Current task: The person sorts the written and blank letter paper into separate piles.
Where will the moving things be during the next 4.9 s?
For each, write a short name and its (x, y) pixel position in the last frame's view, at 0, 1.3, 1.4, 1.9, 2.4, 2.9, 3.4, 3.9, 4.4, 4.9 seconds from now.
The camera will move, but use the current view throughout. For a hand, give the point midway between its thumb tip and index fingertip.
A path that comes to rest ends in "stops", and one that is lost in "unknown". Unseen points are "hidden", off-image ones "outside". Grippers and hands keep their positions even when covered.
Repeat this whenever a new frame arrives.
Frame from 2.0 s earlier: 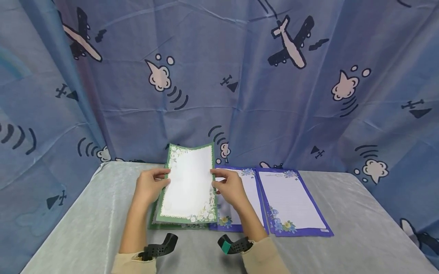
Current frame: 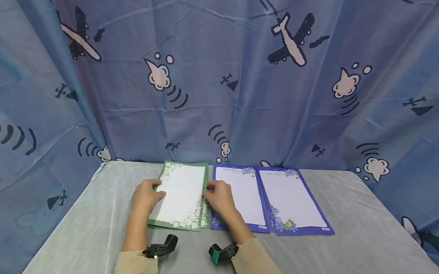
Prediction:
left hand: (171, 187) (180, 178) (187, 176) (214, 184) (225, 191) (224, 194) (225, 194) (225, 193) (225, 191) (227, 187)
right hand: (212, 188) (216, 184) (221, 186) (250, 187) (268, 191) (266, 194) (266, 195) (269, 194) (270, 192) (271, 189)

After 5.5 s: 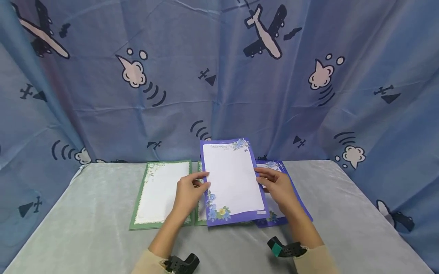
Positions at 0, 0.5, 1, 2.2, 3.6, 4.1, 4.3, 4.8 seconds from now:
purple-bordered letter paper: (232, 181) (244, 173) (266, 166) (270, 175) (271, 190) stops
left hand: (217, 179) (228, 170) (250, 165) (256, 181) (265, 199) (267, 200) (265, 197) (263, 194)
right hand: (263, 173) (276, 166) (299, 160) (304, 167) (302, 184) stops

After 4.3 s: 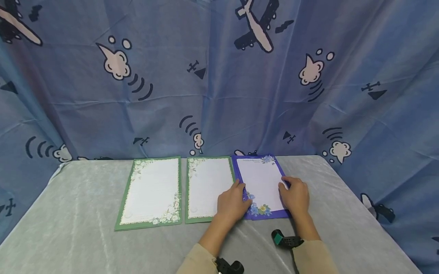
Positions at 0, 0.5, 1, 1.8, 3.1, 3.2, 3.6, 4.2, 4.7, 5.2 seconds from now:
left hand: (255, 192) (253, 190) (253, 190) (201, 181) (201, 185) (201, 185) (201, 184) (200, 184) (202, 181) (199, 176)
right hand: (290, 180) (290, 179) (287, 180) (286, 180) (243, 177) (243, 178) (241, 180) (239, 180) (242, 177) (243, 175)

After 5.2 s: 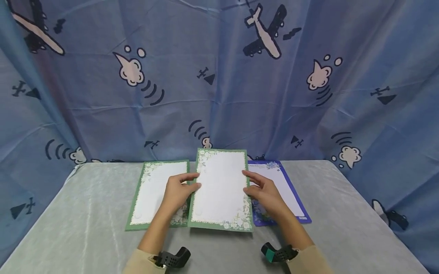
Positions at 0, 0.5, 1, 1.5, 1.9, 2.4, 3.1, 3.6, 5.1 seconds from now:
green-bordered letter paper: (222, 189) (216, 178) (195, 166) (180, 164) (173, 171) (170, 179) (165, 190) (165, 194) (172, 194)
left hand: (208, 180) (199, 170) (177, 159) (160, 156) (156, 159) (154, 167) (152, 178) (152, 183) (159, 182)
right hand: (251, 179) (247, 168) (229, 153) (214, 152) (209, 158) (203, 166) (196, 178) (195, 182) (205, 182)

